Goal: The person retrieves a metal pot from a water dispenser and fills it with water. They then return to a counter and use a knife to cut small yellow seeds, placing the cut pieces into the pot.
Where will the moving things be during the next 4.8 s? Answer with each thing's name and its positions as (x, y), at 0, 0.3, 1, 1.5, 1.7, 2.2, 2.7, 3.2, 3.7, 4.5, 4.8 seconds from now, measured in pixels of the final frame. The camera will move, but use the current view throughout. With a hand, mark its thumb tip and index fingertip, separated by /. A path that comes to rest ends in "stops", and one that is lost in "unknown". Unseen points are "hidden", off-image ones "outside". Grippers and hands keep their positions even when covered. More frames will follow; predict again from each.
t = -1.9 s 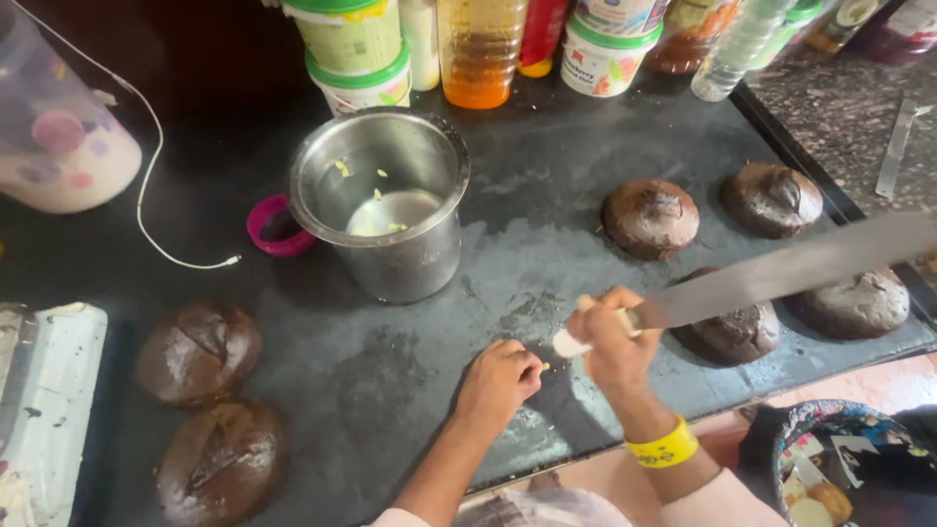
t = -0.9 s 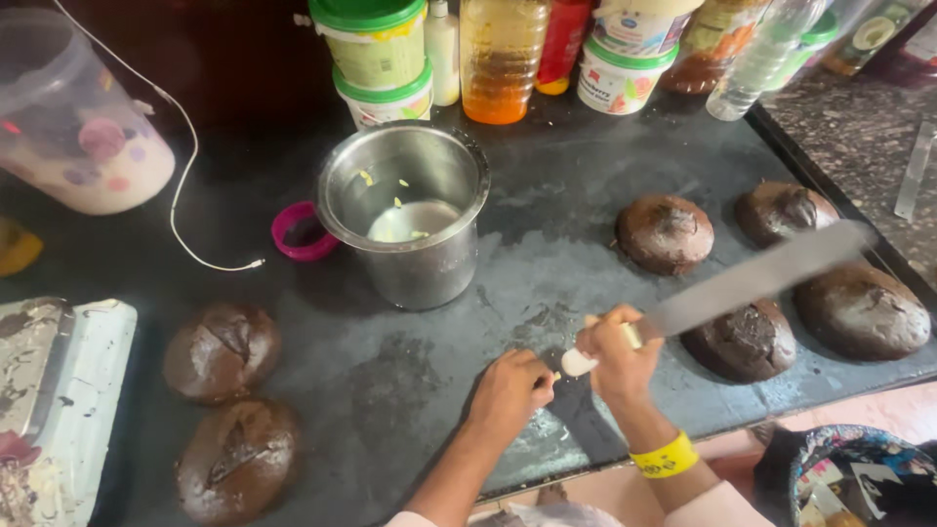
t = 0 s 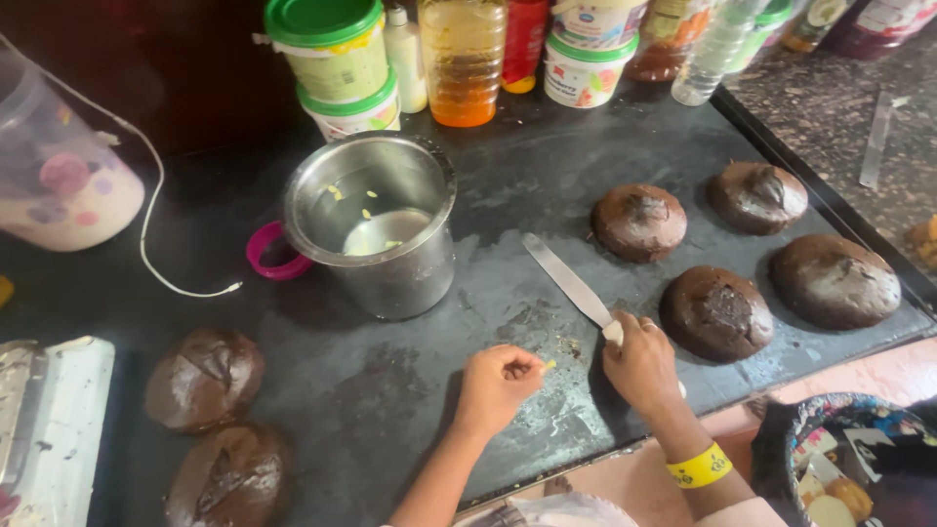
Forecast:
small yellow-green cardamom pod: (549, 365) (550, 362) (552, 360) (552, 359) (556, 355) (552, 355) (551, 347) (548, 349) (551, 350) (534, 348) (532, 348)
left hand: (539, 376)/(539, 369) (542, 369)/(548, 366) (548, 365)/(552, 366) (550, 364)/(555, 362) (550, 365)/(550, 359) (546, 359)/(543, 350) (546, 355)/(543, 347) (546, 352)/(544, 347) (549, 353)/(547, 346) (525, 350)/(526, 344) (524, 349)/(525, 343)
right hand: (613, 338)/(616, 306) (574, 359)/(565, 341) (565, 366)/(563, 351) (568, 363)/(564, 352) (566, 360)/(563, 348) (562, 357)/(559, 345) (565, 352)/(559, 340) (561, 347)/(553, 337) (559, 342)/(546, 336) (575, 338)/(565, 327) (554, 348)/(549, 332)

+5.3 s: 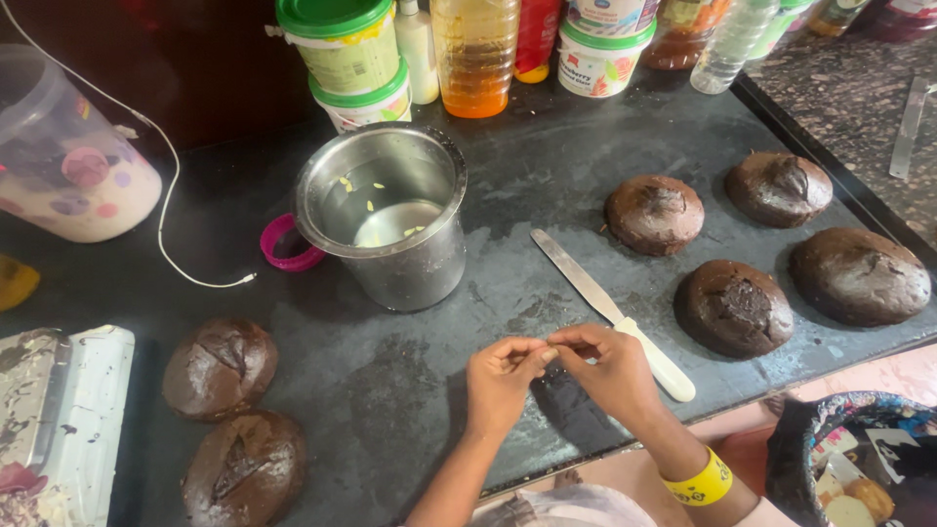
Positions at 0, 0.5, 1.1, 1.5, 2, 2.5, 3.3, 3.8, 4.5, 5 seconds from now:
long palette knife with white handle: (608, 309) (608, 309) (608, 309) (608, 309) (608, 309) (608, 309) (608, 309) (608, 309) (611, 316) (780, 297)
left hand: (547, 352)/(547, 346) (552, 341)/(557, 342) (548, 347)/(560, 357) (550, 346)/(555, 339) (541, 356)/(541, 334) (527, 348)/(529, 338) (360, 162)/(358, 142) (338, 180)/(348, 152) (518, 314)/(523, 298) (559, 382)/(560, 365)
right hand: (560, 353)/(556, 339) (571, 340)/(573, 329) (575, 341)/(570, 335) (571, 340)/(571, 331) (557, 342)/(558, 334) (548, 341)/(549, 333) (409, 108)/(410, 91) (625, 299)/(622, 280) (652, 381)/(654, 341) (680, 336)/(685, 321)

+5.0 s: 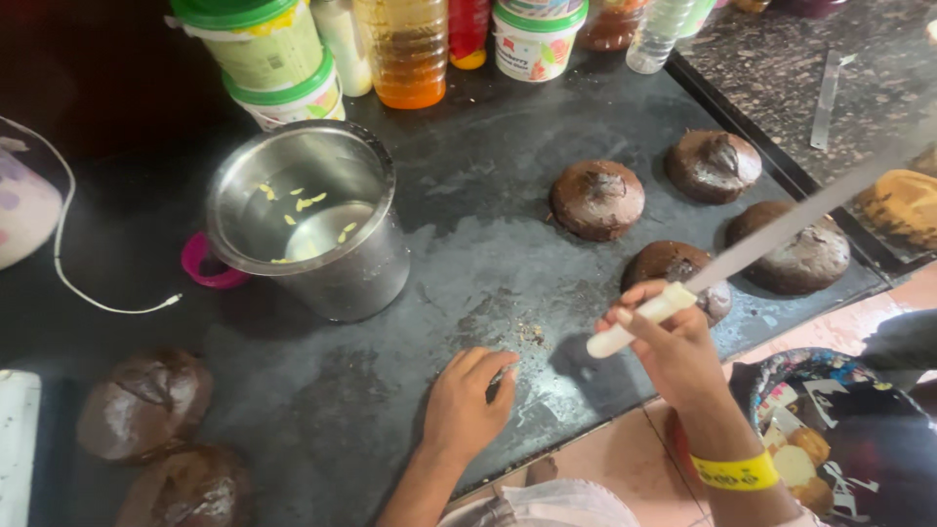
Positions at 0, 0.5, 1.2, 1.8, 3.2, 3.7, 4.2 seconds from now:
long palette knife with white handle: (717, 271) (738, 281) (734, 258) (702, 250) (642, 225) (644, 224) (635, 219)
left hand: (512, 375)/(513, 358) (493, 400)/(491, 380) stops
right hand: (627, 317)/(631, 302) (623, 285)/(645, 312) (639, 277)/(651, 298) (613, 274)/(627, 294) (564, 262)/(574, 279) stops

